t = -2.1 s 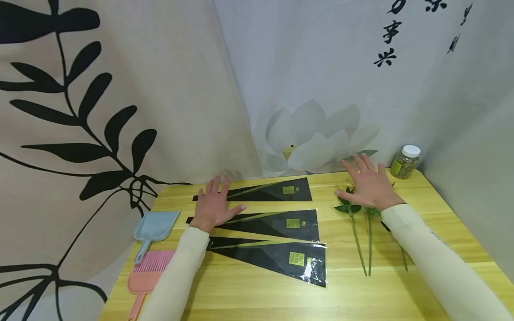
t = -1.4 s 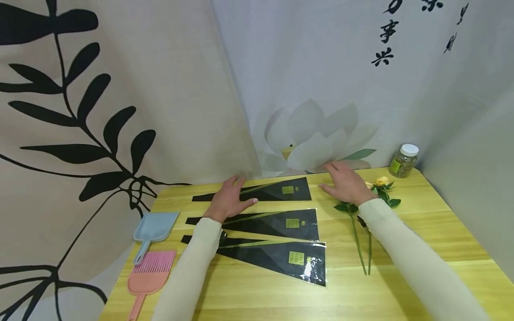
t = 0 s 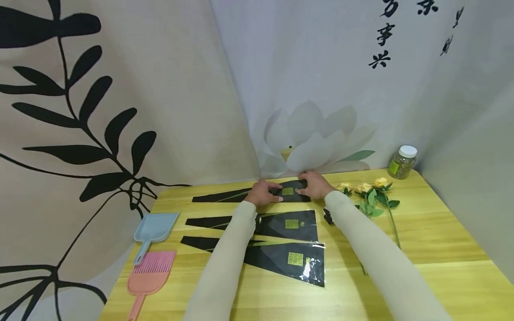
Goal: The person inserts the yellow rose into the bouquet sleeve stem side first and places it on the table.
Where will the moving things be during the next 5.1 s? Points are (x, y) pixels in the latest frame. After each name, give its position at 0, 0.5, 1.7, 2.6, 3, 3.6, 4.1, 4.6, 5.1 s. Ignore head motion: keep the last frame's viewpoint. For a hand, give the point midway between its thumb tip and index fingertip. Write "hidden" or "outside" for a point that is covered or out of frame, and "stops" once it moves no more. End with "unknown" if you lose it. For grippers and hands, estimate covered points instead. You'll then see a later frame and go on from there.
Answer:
left hand: (278, 192) (278, 192) (285, 187) (295, 182) stops
right hand: (293, 185) (295, 185) (298, 185) (295, 187) (295, 186) (300, 189) (300, 187) (311, 188) (331, 197)

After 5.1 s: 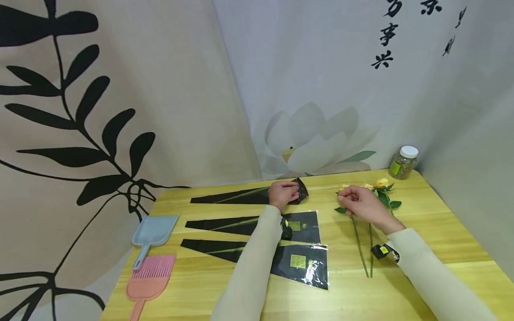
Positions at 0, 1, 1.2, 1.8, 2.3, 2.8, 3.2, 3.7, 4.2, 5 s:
yellow rose with stem: (354, 225) (354, 225) (349, 221) (348, 206) (347, 182) (342, 168) (341, 166) (335, 163) (334, 168) (326, 171)
right hand: (333, 198) (349, 239) (351, 244) (349, 232) (339, 205) (326, 190) (321, 180) (315, 174) (315, 177) (306, 180)

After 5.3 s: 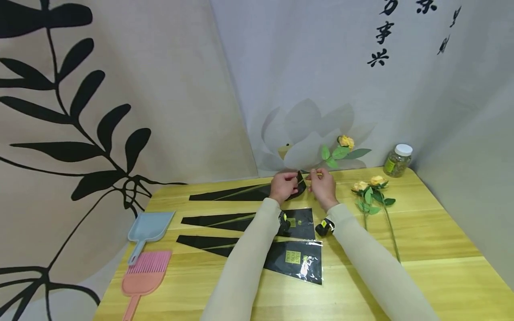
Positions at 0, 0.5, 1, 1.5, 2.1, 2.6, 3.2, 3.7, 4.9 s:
yellow rose with stem: (318, 168) (318, 171) (316, 172) (313, 172) (313, 170) (310, 172) (307, 173) stops
left hand: (293, 176) (292, 176) (294, 172) (295, 170) (295, 169) stops
right hand: (307, 171) (309, 173) (303, 174) (307, 171) (315, 166) (311, 167) (303, 173) (305, 171) (296, 174)

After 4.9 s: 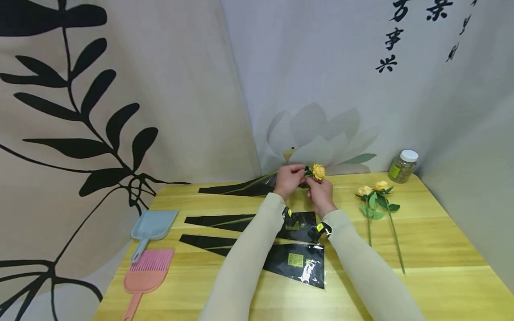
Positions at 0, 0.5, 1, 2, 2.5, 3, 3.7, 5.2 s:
black bouquet sleeve: (263, 186) (263, 187) (261, 187) (263, 186) (263, 186) (261, 187) (264, 191) (253, 192)
yellow rose with stem: (308, 174) (309, 170) (306, 173) (306, 179) (303, 183) hidden hidden (282, 187)
left hand: (300, 168) (299, 167) (298, 168) (300, 169) (302, 172) (298, 171) (304, 172) (283, 184)
right hand: (300, 177) (310, 168) (311, 173) (303, 181) (296, 185) (296, 181) (306, 180) (310, 176)

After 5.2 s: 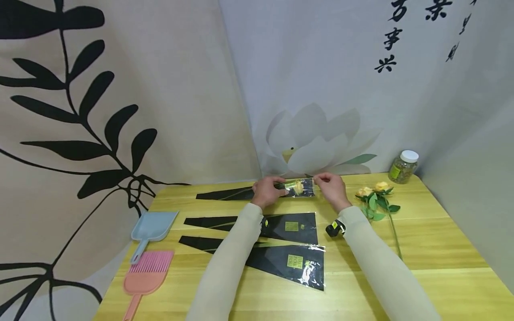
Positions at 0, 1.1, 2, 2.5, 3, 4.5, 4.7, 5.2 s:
left hand: (282, 185) (270, 217) (273, 222) (274, 221) (274, 221) (304, 210) stops
right hand: (309, 177) (302, 202) (303, 212) (310, 210) (309, 216) (304, 217) (306, 216) (312, 217)

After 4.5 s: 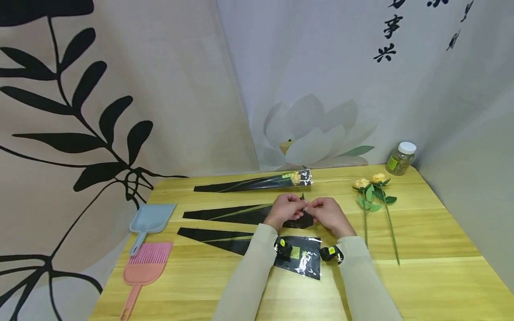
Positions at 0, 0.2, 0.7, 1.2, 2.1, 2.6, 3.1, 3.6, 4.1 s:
yellow rose with stem: (365, 214) (365, 214) (365, 214) (365, 214) (365, 214) (364, 215) (365, 211) (356, 192) (345, 177)
right hand: (302, 209) (303, 208) (309, 210) (313, 205) (361, 212) (356, 229) (358, 224) (343, 202) (330, 187)

